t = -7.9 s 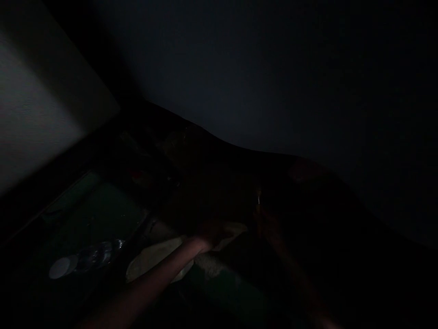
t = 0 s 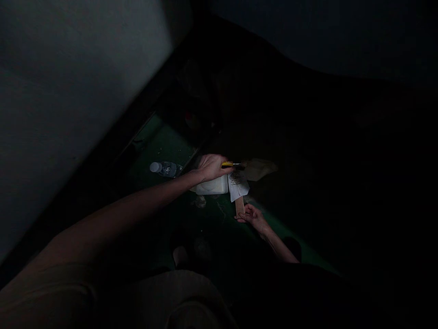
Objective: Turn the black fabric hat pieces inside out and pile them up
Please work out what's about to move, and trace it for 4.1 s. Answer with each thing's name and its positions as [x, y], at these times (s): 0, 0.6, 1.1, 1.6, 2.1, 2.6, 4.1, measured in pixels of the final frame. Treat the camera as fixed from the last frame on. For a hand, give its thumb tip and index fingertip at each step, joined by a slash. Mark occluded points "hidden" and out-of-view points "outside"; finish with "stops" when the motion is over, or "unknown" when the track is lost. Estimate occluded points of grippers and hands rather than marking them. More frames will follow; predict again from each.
yellow utility knife: [230, 165] [213, 175] [245, 191] [242, 179] [260, 162] [243, 168] [247, 172]
metal scraper with wooden handle: [238, 192] [230, 191] [227, 189] [231, 181] [237, 178] [236, 177] [234, 174]
left hand: [232, 169]/[225, 166] [212, 182]/[209, 176] unknown
right hand: [239, 214]/[244, 213] [224, 212]/[232, 214] [240, 195]/[237, 197] [244, 179]/[243, 178] [265, 168]/[262, 161] [245, 173]/[243, 168] [249, 178]/[253, 167]

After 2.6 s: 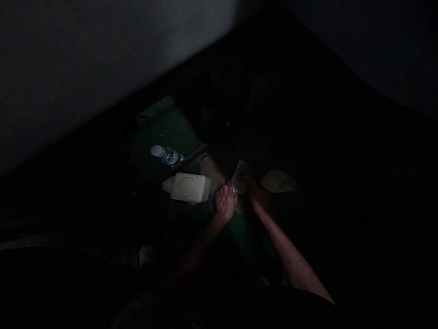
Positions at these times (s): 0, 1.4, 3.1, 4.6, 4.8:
left hand: [236, 194]/[230, 181] [237, 191]/[231, 184] [245, 187]/[243, 194] [247, 190]/[245, 195] [248, 191]/[245, 194]
right hand: [248, 183]/[246, 177] [251, 189]/[258, 179] [248, 180]/[249, 179] unknown

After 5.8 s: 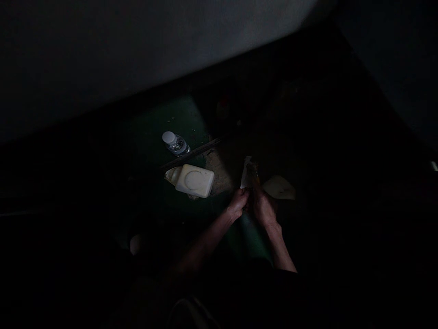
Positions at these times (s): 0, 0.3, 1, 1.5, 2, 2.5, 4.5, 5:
yellow utility knife: [257, 181] [260, 182] [258, 180] [256, 178] [256, 185] [254, 189] [259, 174] [255, 171]
right hand: [255, 193]/[255, 179] [257, 192]/[258, 182] [259, 186]/[260, 181] [257, 184]/[256, 183] [254, 189]/[254, 184] [255, 194]/[254, 187] [259, 181]/[260, 177] [258, 177]/[256, 175]

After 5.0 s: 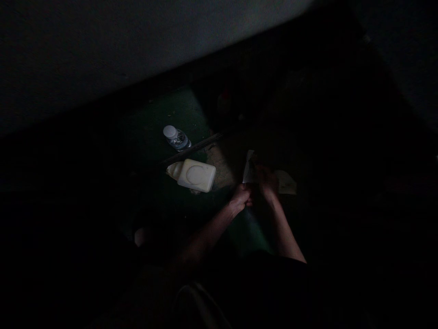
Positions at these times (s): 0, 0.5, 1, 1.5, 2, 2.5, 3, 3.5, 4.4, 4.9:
yellow utility knife: [257, 166] [263, 173] [258, 172] [266, 173] [268, 177] [264, 183] [267, 176] [265, 176] [260, 176] [260, 177]
right hand: [261, 173]/[258, 171] [264, 176]/[261, 174] [257, 178]/[254, 174] [268, 176]/[267, 172] [265, 181]/[262, 175] [263, 185]/[261, 179] [264, 181]/[261, 178] [266, 184]/[272, 175] [259, 178]/[258, 177] [257, 183]/[258, 179]

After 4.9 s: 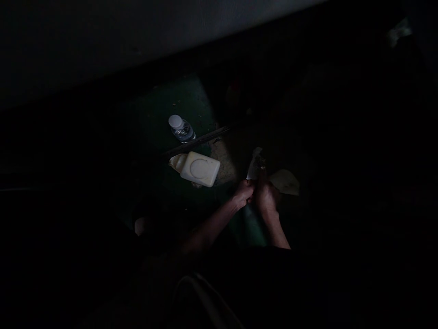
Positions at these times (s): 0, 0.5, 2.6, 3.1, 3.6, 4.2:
yellow utility knife: [263, 175] [263, 176] [273, 174] [275, 176] [271, 176] [260, 177]
right hand: [259, 181]/[260, 176] [260, 182]/[259, 180] [270, 181]/[270, 175] [271, 181]/[272, 175] [269, 184]/[272, 177] [262, 190]/[262, 179]

